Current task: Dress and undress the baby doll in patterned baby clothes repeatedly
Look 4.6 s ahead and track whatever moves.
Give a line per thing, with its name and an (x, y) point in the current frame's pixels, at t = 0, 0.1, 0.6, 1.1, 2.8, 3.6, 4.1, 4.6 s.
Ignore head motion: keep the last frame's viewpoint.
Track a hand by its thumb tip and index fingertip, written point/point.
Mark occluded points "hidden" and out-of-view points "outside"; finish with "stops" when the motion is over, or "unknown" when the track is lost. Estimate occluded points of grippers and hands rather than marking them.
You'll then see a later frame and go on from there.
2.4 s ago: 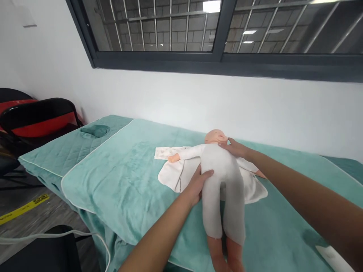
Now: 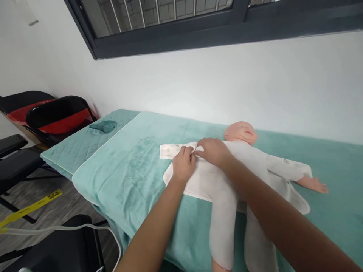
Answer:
baby doll: (241, 165) (241, 166) (240, 170) (235, 170) (219, 174) (222, 175) stops
patterned baby shirt: (207, 178) (207, 177) (208, 175) (202, 174) (225, 165) (214, 171) (219, 170) (214, 171)
left hand: (191, 155)/(193, 151) (190, 154)/(191, 149) (191, 154)/(190, 149) (190, 156)/(188, 151) (244, 179)/(251, 177) (232, 141)/(235, 138) (200, 202)/(216, 187) (191, 203)/(192, 203)
right hand: (199, 150)/(200, 148) (205, 146)/(204, 144) (268, 162)/(268, 178) (259, 166)/(257, 174) (234, 171)/(231, 166) (235, 171)/(232, 163) (237, 172)/(232, 164) (238, 173)/(231, 164)

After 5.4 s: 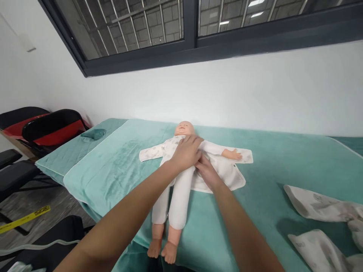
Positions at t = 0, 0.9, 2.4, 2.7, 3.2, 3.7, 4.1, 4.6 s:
baby doll: (180, 160) (173, 155) (176, 164) (176, 164) (176, 164) (179, 158) (189, 148) (185, 154)
patterned baby shirt: (183, 157) (196, 167) (180, 159) (180, 160) (179, 158) (182, 153) (190, 142) (187, 144)
left hand: (197, 151)/(203, 144) (192, 145)/(199, 143) (174, 138)/(177, 138) (180, 143)/(176, 146) (163, 148)/(164, 147) (172, 153)/(171, 152) (179, 146)/(175, 143) (174, 145)/(176, 147)

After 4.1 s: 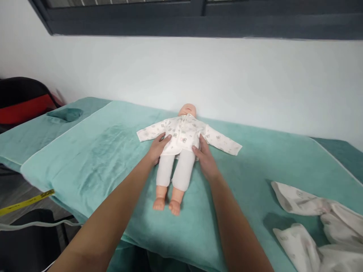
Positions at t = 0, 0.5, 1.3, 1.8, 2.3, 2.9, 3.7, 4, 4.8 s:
patterned baby pants: (329, 227) (329, 227) (183, 161) (162, 174) (118, 201) hidden hidden hidden hidden
left hand: (171, 137)/(167, 133) (167, 136)/(168, 138) (153, 154)/(157, 153) (137, 158)/(149, 153) (141, 176)/(148, 176) (72, 105)/(94, 101) unknown
right hand: (192, 147)/(199, 134) (233, 179)/(233, 165) (203, 138)/(202, 131) (180, 165)/(187, 159) (145, 207)/(150, 198) (95, 129)/(110, 115) unknown

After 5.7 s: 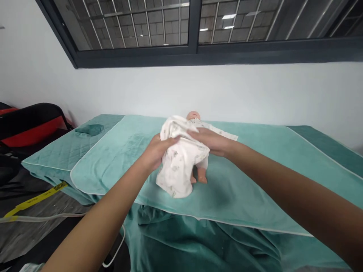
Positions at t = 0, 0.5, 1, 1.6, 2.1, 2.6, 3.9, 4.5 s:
patterned baby pants: (180, 155) (195, 180) (196, 186) (201, 174) (199, 166) (195, 162) (189, 160) (192, 163)
left hand: (182, 140)/(183, 135) (198, 172)/(199, 168) (202, 172)/(203, 173) (219, 164)/(218, 159) (201, 148)/(203, 147) (195, 146)/(197, 144) (188, 139)/(189, 140) (189, 147)/(188, 147)
right hand: (184, 130)/(180, 139) (205, 160)/(196, 163) (206, 171)/(203, 175) (217, 157)/(211, 156) (214, 151)/(212, 155) (210, 145)/(209, 147) (188, 152)/(184, 147) (187, 150)/(184, 149)

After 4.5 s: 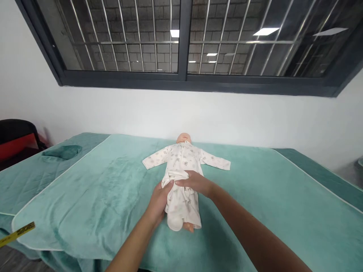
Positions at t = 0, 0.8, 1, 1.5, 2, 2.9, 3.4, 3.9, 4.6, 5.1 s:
patterned baby pants: (181, 200) (183, 229) (183, 228) (182, 217) (179, 200) (183, 201) (183, 201) (182, 202) stops
left hand: (178, 181)/(177, 178) (173, 229)/(171, 234) (174, 225)/(174, 230) (166, 203)/(166, 202) (167, 182)/(167, 178) (178, 174)/(177, 173) (152, 176)/(154, 171) (163, 185)/(164, 185) (165, 187)/(165, 188) (165, 190)/(165, 189)
right hand: (175, 185)/(173, 182) (178, 208)/(178, 202) (177, 208)/(178, 204) (179, 210)/(179, 202) (180, 194)/(177, 192) (187, 170)/(190, 171) (212, 177)/(216, 176) (198, 196)/(197, 193) (201, 197)/(201, 201) (198, 200)/(199, 200)

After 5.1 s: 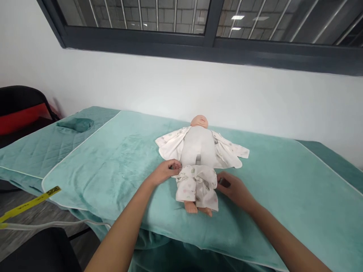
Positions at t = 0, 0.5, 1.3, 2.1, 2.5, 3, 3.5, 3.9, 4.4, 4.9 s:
patterned baby pants: (196, 186) (196, 186) (197, 173) (197, 176) (196, 172) (197, 170) (198, 167) (198, 165) (197, 167) (199, 171)
left hand: (182, 172)/(181, 171) (180, 174)/(179, 172) (184, 148)/(182, 148) (191, 150)/(189, 151) (187, 135)/(186, 137) (189, 134)/(185, 139) (188, 150)/(192, 146) (186, 143)/(186, 140) (186, 144)/(185, 141) (189, 141)/(181, 144)
right hand: (215, 185)/(215, 185) (216, 185)/(215, 185) (214, 146)/(211, 146) (206, 144)/(209, 144) (210, 136)/(209, 138) (212, 135)/(213, 139) (217, 150)/(214, 151) (216, 145)/(214, 147) (214, 147)/(215, 146) (215, 147)/(218, 149)

